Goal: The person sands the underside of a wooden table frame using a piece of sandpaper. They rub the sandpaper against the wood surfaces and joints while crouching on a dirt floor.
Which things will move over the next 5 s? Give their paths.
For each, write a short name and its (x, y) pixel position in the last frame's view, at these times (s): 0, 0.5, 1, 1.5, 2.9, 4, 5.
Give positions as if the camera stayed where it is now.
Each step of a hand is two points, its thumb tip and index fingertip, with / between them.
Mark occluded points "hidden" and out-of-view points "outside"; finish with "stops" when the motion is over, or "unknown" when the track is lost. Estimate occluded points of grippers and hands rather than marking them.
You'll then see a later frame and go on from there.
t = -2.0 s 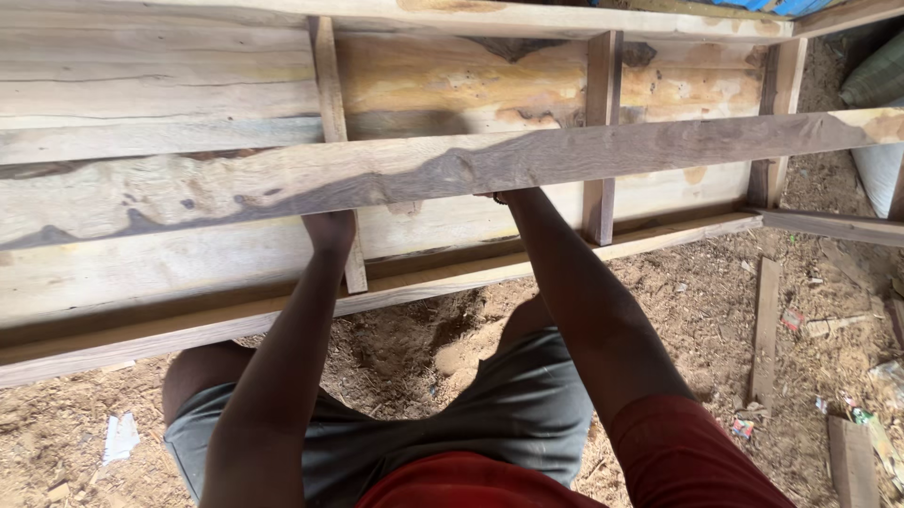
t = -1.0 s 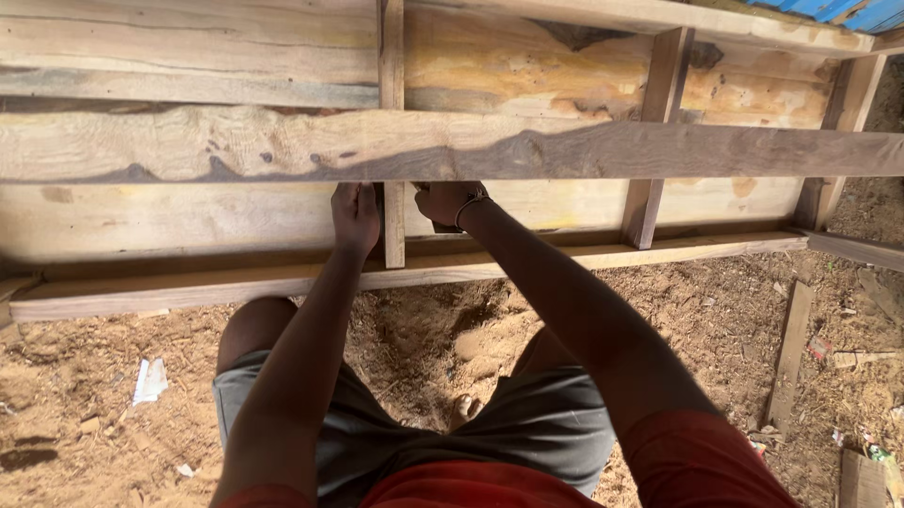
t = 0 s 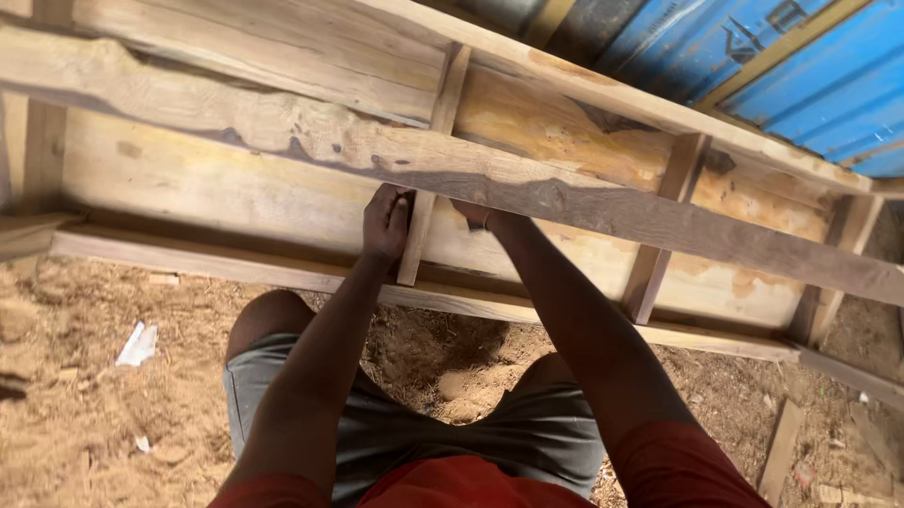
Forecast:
left hand: (398, 200)/(408, 188) (401, 199)/(407, 187) (404, 199)/(410, 186) (403, 203)/(407, 194) (414, 228)/(415, 207) (415, 233)/(415, 215) (412, 230)/(412, 215)
right hand: (447, 194)/(448, 180) (464, 216)/(456, 197) (465, 201)/(458, 194) (470, 143)/(472, 137) (475, 196)/(483, 210) (458, 184)/(462, 183) (488, 237)/(491, 238)

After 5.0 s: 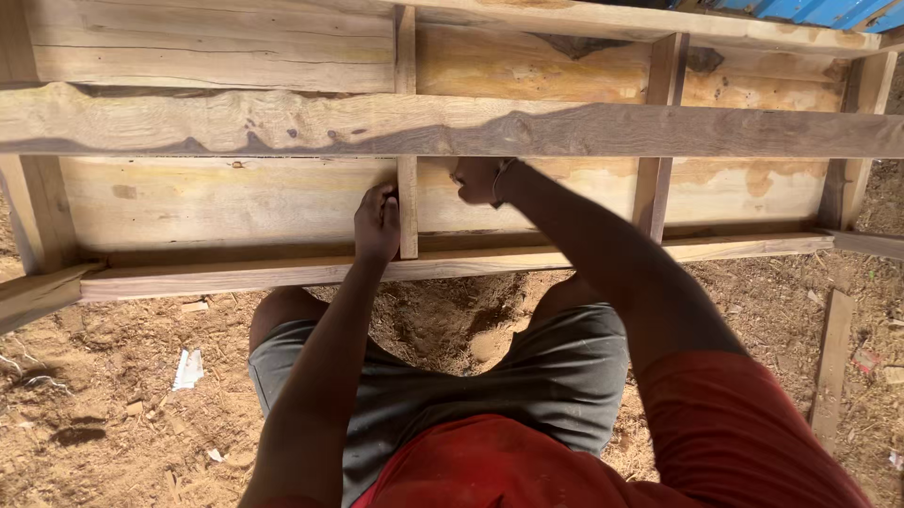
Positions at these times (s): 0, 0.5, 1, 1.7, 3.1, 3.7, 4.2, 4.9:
dark flat sandpaper strip: (459, 178) (554, 228) (570, 219) (527, 200) (520, 197) (511, 217) (541, 190) (543, 210)
left hand: (391, 198)/(388, 184) (393, 202)/(391, 192) (395, 203)/(395, 194) (399, 202)/(392, 197) (398, 206)/(389, 196) (402, 209)/(390, 198) (404, 212)/(389, 201) (409, 209)/(397, 196)
right hand: (466, 187)/(470, 187) (547, 214)/(532, 199) (579, 204)/(568, 191) (502, 183)/(504, 186) (514, 185)/(515, 164) (500, 200)/(506, 198) (503, 177)/(511, 184) (540, 191)/(534, 189)

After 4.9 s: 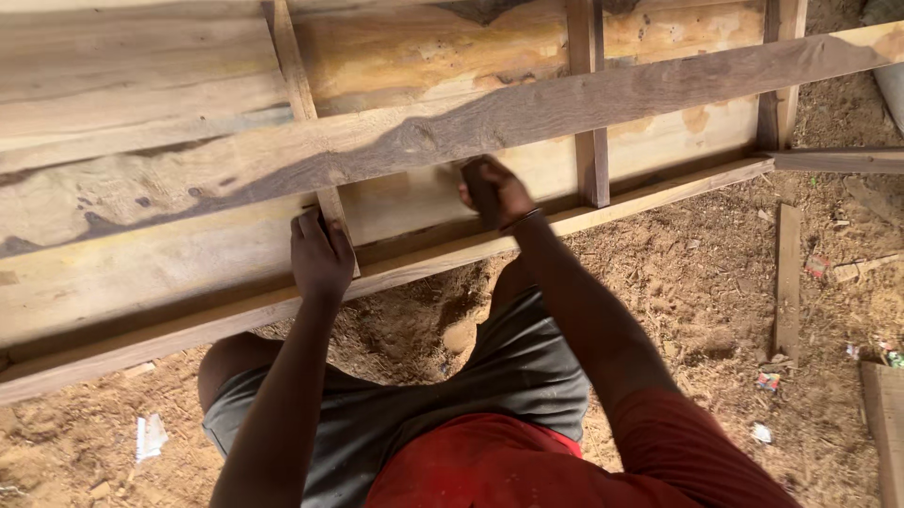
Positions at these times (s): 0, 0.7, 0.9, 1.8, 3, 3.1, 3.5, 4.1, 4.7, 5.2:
dark flat sandpaper strip: (482, 190) (435, 184) (469, 175) (442, 209) (479, 109) (476, 108) (467, 147) (491, 138) (520, 142) (448, 195)
left hand: (333, 222)/(317, 210) (335, 224)/(317, 209) (330, 227)/(314, 214) (334, 227)/(315, 212) (376, 212)/(338, 196) (374, 211)/(336, 194) (380, 228)/(343, 203) (381, 110)/(373, 81) (375, 106)/(368, 76) (375, 105)/(365, 76)
right hand: (475, 172)/(469, 170) (436, 193)/(440, 185) (457, 157)/(468, 165) (419, 197)/(430, 210) (473, 132)/(471, 101) (471, 133)/(469, 106) (469, 149)/(460, 131) (488, 147)/(482, 121) (505, 113)/(508, 116) (432, 165)/(432, 164)

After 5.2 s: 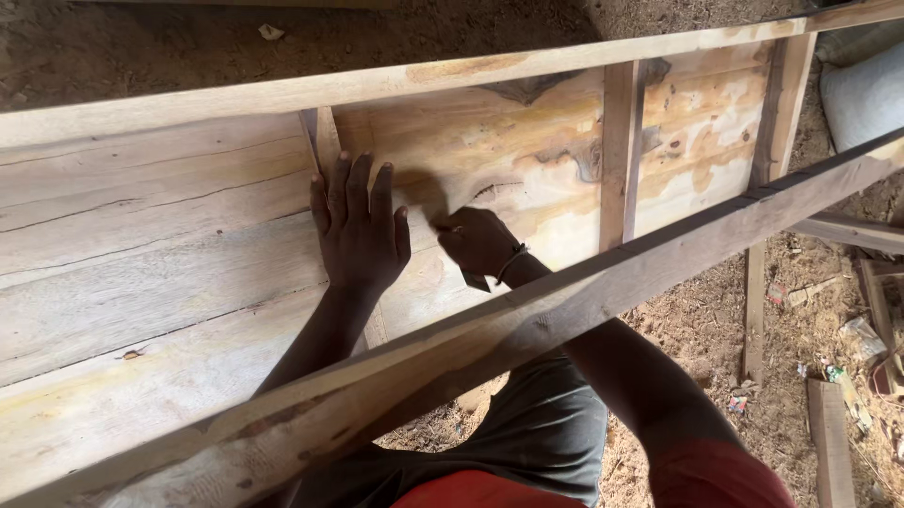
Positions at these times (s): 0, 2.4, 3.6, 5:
dark flat sandpaper strip: (466, 264) (622, 409) (517, 285) (455, 303)
left hand: (400, 202)/(384, 165) (358, 195)/(339, 164) (357, 210)/(341, 187) (358, 211)/(345, 192)
right hand: (446, 231)/(444, 226) (647, 378)/(627, 362) (517, 295)/(510, 287) (464, 308)/(447, 296)

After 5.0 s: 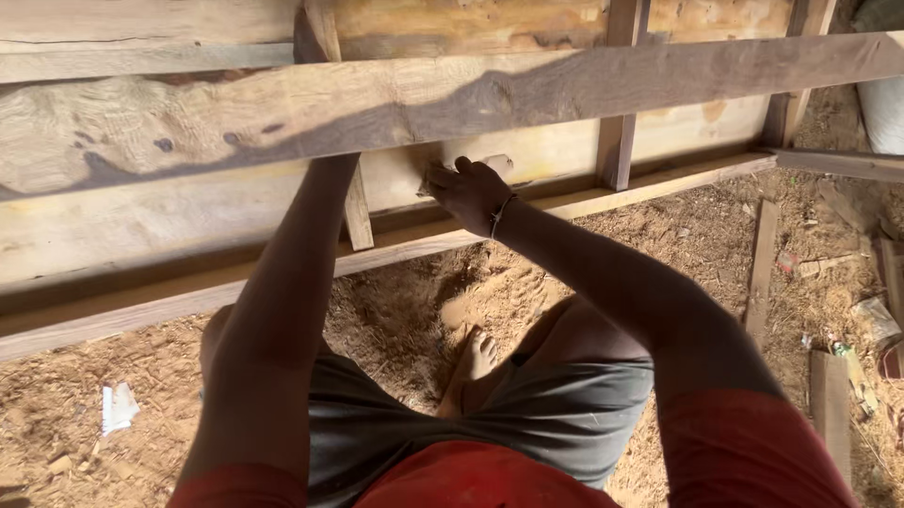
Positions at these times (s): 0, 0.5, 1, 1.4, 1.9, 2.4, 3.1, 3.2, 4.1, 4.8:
dark flat sandpaper strip: (441, 188) (497, 172) (521, 153) (491, 158) (497, 157) (503, 154) (511, 149) (499, 160) hidden (502, 148)
left hand: (361, 86)/(352, 69) (360, 90)/(352, 73) (361, 88)/(354, 73) (362, 91)/(355, 79) (358, 92)/(351, 80) (348, 104)/(342, 93) (362, 135)/(358, 135) (367, 142)/(353, 134) (366, 165)/(359, 164) (364, 138)/(358, 139)
right hand: (448, 194)/(434, 180) (508, 186)/(515, 186) (512, 168)/(503, 148) (480, 168)/(483, 130) (480, 123)/(482, 125) (474, 139)/(478, 135) (495, 140)/(506, 153) (478, 149)/(485, 159) (506, 96)/(508, 104) (491, 121)/(474, 129)

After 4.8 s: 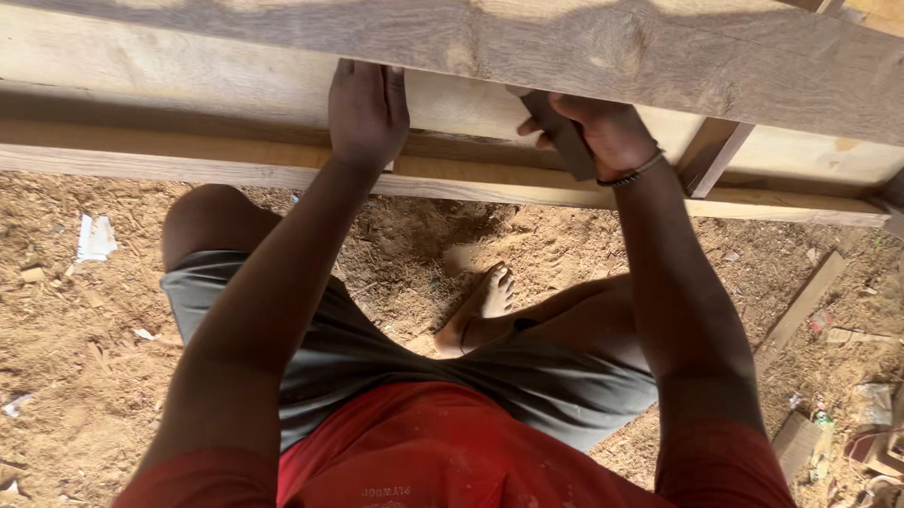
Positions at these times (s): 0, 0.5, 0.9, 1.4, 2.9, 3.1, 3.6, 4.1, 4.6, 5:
dark flat sandpaper strip: (559, 133) (681, 165) (751, 217) (684, 213) (674, 212) (667, 211) (648, 210) (651, 221) (641, 235) (610, 216)
left hand: (395, 66)/(390, 65) (388, 107)/(389, 109) (385, 145)/(386, 143) (404, 155)/(398, 149) (416, 140)/(407, 144) (407, 148)/(402, 166) (407, 138)/(403, 128) (401, 115)/(395, 90) (391, 94)/(380, 69) (603, 204)/(609, 200)
right hand: (557, 94)/(534, 96) (701, 93)/(665, 85) (746, 167)/(727, 177) (683, 215)/(676, 207) (721, 221)/(676, 203) (699, 186)/(696, 204) (653, 244)/(654, 195) (655, 256)/(647, 202) (647, 267)/(634, 222) (617, 218)/(635, 189)

